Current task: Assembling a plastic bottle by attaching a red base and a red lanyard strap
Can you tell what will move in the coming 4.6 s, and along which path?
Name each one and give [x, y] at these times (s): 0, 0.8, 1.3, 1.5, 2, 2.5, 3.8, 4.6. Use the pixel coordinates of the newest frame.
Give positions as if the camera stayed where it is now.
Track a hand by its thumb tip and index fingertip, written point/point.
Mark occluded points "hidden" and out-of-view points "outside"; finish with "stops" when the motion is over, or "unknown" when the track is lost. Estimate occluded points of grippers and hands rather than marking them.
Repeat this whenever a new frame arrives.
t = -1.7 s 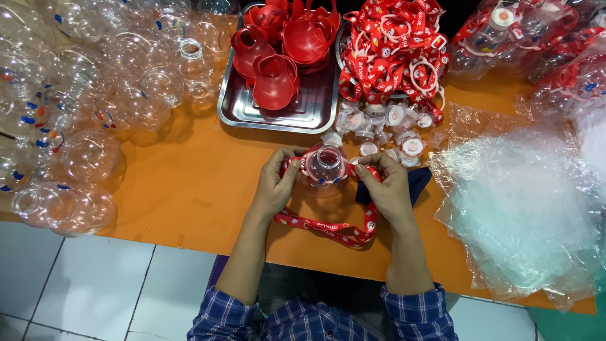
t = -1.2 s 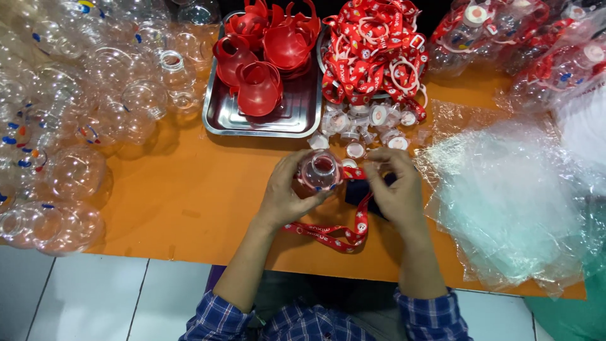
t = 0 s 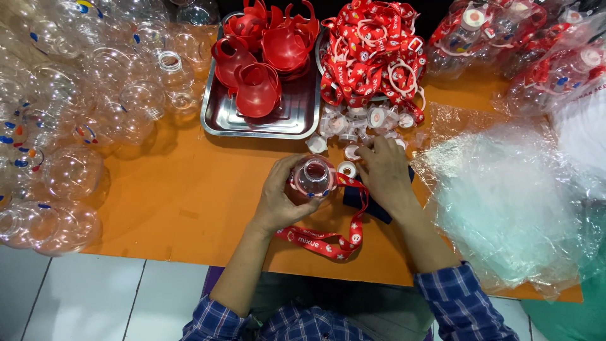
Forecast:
clear plastic bottle with red base: [312, 180] [327, 185] [325, 184] [325, 184] [320, 185] [319, 184] [325, 186] [326, 186]
white and clear bottle cap: hidden [355, 154] [335, 170] [334, 170] [373, 150] [392, 150] [332, 173] [334, 175]
left hand: [324, 200]/[307, 158] [337, 205]/[322, 162] [339, 205]/[323, 163] [339, 207]/[324, 163] [329, 205]/[316, 163] [327, 204]/[317, 161] [337, 208]/[323, 163] [337, 209]/[323, 164]
right hand: [359, 165]/[359, 156] [368, 161]/[368, 161] [338, 184]/[339, 180] [336, 183]/[338, 178] [367, 154]/[376, 141] [377, 151]/[382, 141] [340, 188]/[344, 185] [331, 191]/[335, 171]

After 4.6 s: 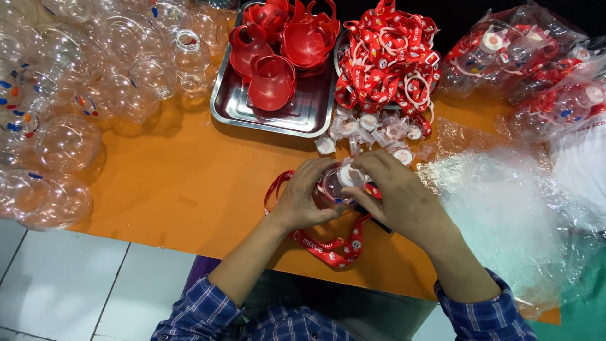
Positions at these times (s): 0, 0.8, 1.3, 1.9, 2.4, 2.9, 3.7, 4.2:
right hand: [346, 191]/[353, 171] [336, 189]/[349, 153] [341, 189]/[351, 148] [331, 187]/[355, 142] [337, 183]/[360, 139] [335, 182]/[363, 138] [350, 207]/[360, 172] [377, 197]/[364, 182]

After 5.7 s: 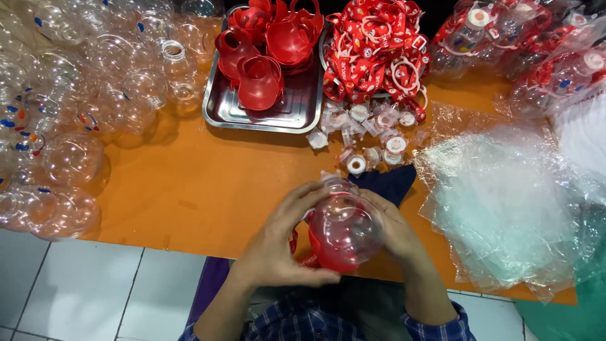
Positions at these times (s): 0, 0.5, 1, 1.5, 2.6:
clear plastic bottle with red base: [343, 230] [335, 173] [335, 169] [333, 166] [329, 166]
red printed lanyard: [301, 254] [318, 272] [319, 262] [321, 256] [324, 213]
left hand: [337, 281]/[331, 192] [327, 188]/[314, 164] [329, 190]/[314, 161] [296, 187]/[301, 163] [260, 170]/[276, 173]
right hand: [356, 203]/[344, 200] [363, 165]/[348, 196] [365, 175]/[351, 183] [360, 188]/[357, 173] [378, 176]/[379, 187]

